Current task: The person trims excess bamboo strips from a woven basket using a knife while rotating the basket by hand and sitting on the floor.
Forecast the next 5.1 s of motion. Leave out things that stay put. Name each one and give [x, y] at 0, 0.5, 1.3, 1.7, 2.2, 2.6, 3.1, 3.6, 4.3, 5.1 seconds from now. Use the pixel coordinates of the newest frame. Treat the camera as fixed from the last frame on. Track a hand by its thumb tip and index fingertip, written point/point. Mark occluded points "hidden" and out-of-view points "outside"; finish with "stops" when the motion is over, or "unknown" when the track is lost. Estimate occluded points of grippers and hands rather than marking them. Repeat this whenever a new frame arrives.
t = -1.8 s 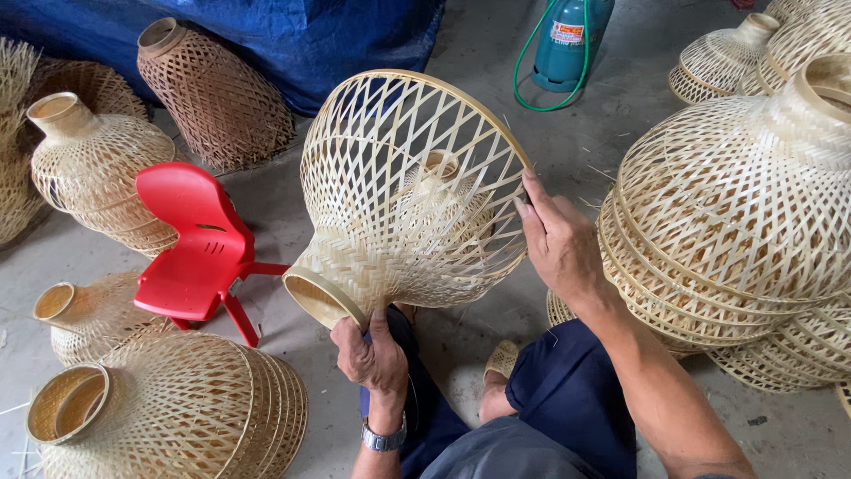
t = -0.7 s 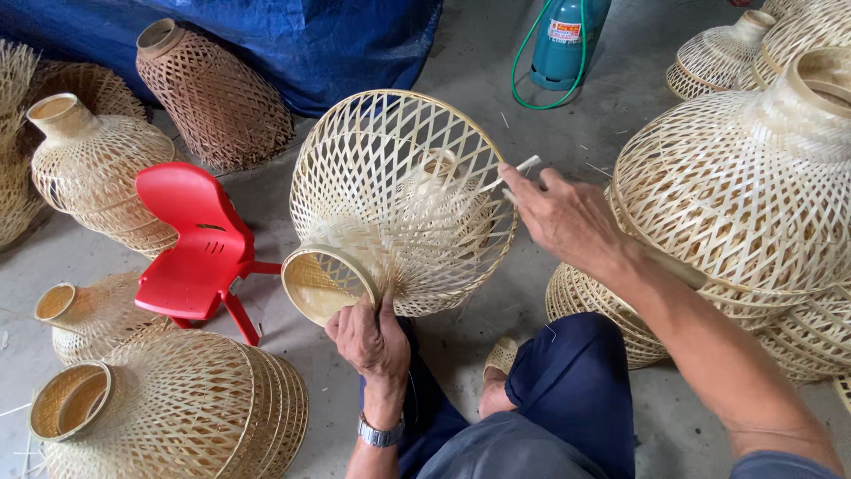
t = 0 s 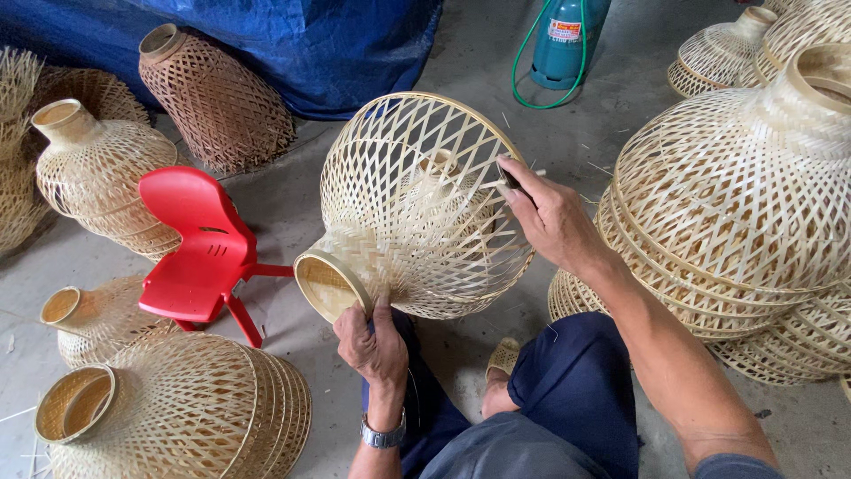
woven bamboo basket: [418, 213] [413, 212] [409, 217] [414, 221] [404, 221] [417, 219] [506, 252] [515, 319] [528, 300] [530, 304]
knife with wooden handle: [521, 190] [524, 211] [513, 212] [554, 226] [598, 242] [578, 268] [588, 192] [596, 190] [596, 232] [564, 238]
left hand: [383, 297]/[375, 307] [380, 301]/[373, 305] [376, 304]/[370, 317] [383, 305]/[375, 314] [363, 306]/[357, 306] [365, 321]/[367, 318] [417, 338]/[412, 324] [471, 215]/[488, 206] [508, 207]/[518, 202] [517, 214]/[530, 207]
right hand: [507, 193]/[503, 157] [503, 211]/[510, 161] [496, 215]/[502, 164] [494, 208]/[493, 168] [565, 167]/[583, 146] [532, 231]/[524, 219] [559, 212]/[558, 197] [576, 218]/[559, 210] [560, 232]/[571, 227] [542, 238]/[557, 234]

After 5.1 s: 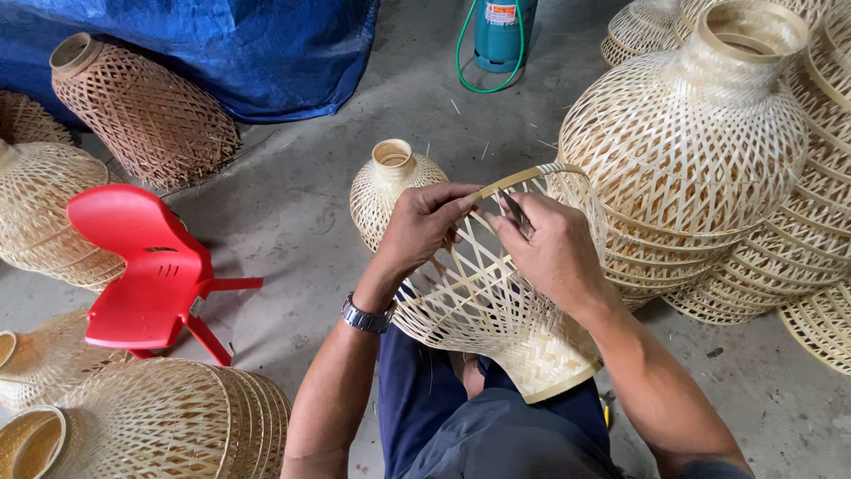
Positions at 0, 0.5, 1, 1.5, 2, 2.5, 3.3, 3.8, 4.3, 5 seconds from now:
woven bamboo basket: [495, 286] [495, 289] [496, 292] [497, 293] [493, 291] [494, 293] [497, 274] [491, 188] [488, 199] [490, 203]
knife with wooden handle: [519, 217] [524, 219] [526, 219] [526, 220] [526, 218] [523, 218] [645, 269] [620, 333] [612, 297] [614, 292]
left hand: [471, 198]/[484, 191] [473, 203]/[485, 193] [479, 201]/[491, 192] [477, 198]/[491, 192] [473, 200]/[488, 193] [472, 202]/[489, 196] [468, 201]/[478, 190] [402, 202]/[405, 183] [386, 216]/[371, 193] [380, 220]/[363, 197]
right hand: [498, 219]/[512, 213] [495, 229]/[506, 213] [495, 231]/[504, 209] [490, 237]/[503, 215] [493, 233]/[506, 218] [491, 230]/[501, 213] [604, 259]/[613, 244] [607, 280]/[603, 263] [594, 258]/[593, 245] [590, 252]/[592, 238]

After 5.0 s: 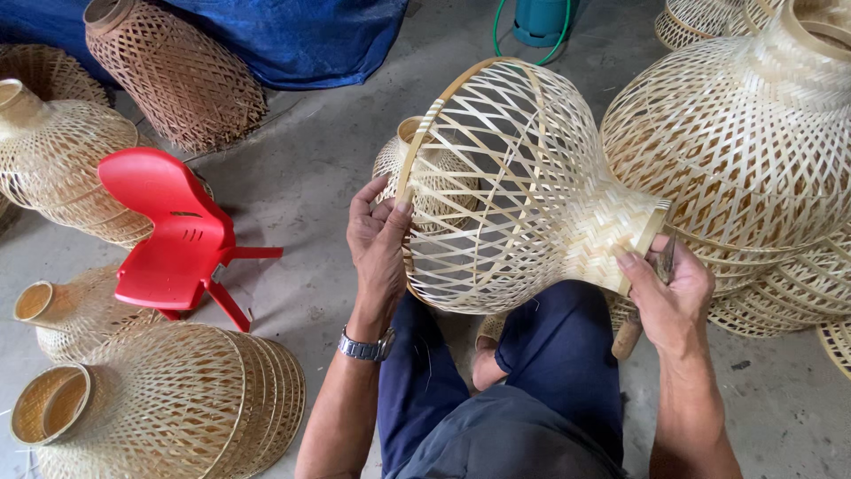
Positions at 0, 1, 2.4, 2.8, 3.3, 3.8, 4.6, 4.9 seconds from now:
left hand: [403, 202]/[387, 177] [412, 192]/[435, 191] [406, 174]/[425, 175] [406, 188]/[422, 177] [409, 187]/[428, 176] [409, 208]/[425, 175] [405, 198]/[424, 177] [410, 187]/[419, 178]
right hand: [625, 254]/[628, 238] [626, 267]/[632, 254] [600, 282]/[609, 268] [595, 286]/[611, 283] [601, 284]/[616, 280] [605, 285]/[616, 273] [608, 283]/[621, 279] [604, 285]/[617, 281]

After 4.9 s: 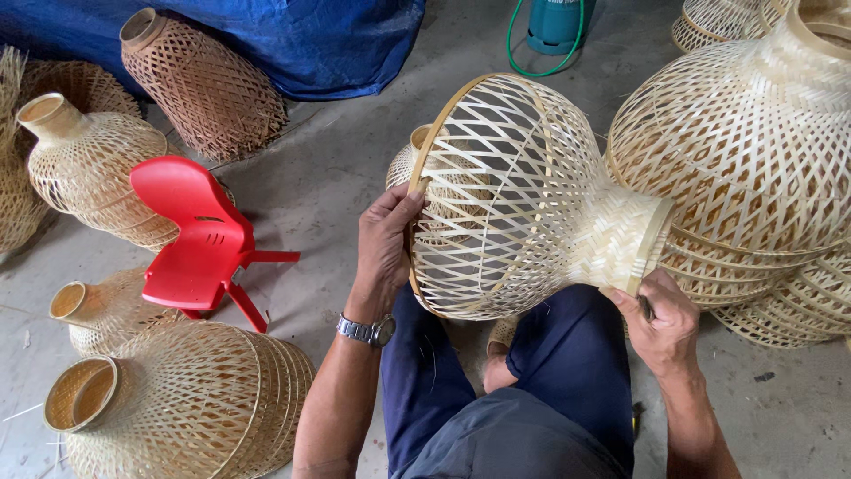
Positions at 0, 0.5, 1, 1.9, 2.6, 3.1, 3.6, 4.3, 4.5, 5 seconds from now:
woven bamboo basket: [524, 202] [522, 205] [524, 201] [537, 191] [536, 184] [544, 180] [542, 182] [504, 200] [495, 190] [495, 180]
knife with wooden handle: [646, 307] [646, 308] [650, 306] [658, 310] [651, 305] [650, 309] [652, 311] [649, 319] [599, 319] [601, 289]
left hand: [415, 193]/[425, 184] [401, 190]/[417, 188] [423, 207]/[425, 189] [415, 215]/[419, 197] [434, 223]/[426, 212] [415, 211]/[429, 207] [404, 233]/[408, 217] [363, 217]/[383, 220] [375, 234]/[382, 234] [379, 246]/[385, 247]
right hand: [609, 289]/[623, 285] [608, 290]/[622, 283] [614, 291]/[622, 284] [619, 287]/[627, 280] [613, 289]/[625, 289] [614, 286]/[619, 277] [616, 288]/[621, 278] [586, 313]/[583, 311] [560, 313]/[572, 294] [570, 275]/[578, 278]

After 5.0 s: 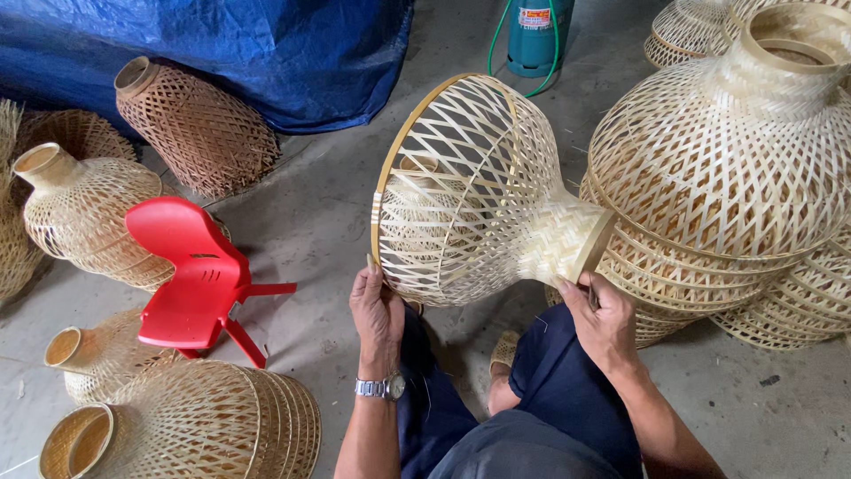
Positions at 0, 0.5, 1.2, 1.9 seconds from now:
woven bamboo basket: [481, 197] [476, 190] [465, 174] [719, 251]
knife with wooden handle: [592, 297] [583, 266] [619, 253] hidden
left hand: [373, 268]/[379, 268] [375, 274]/[383, 262] [361, 282]/[372, 267] [413, 290]/[422, 285]
right hand: [561, 285]/[569, 288] [556, 251]/[564, 247] [583, 230]/[584, 229] outside

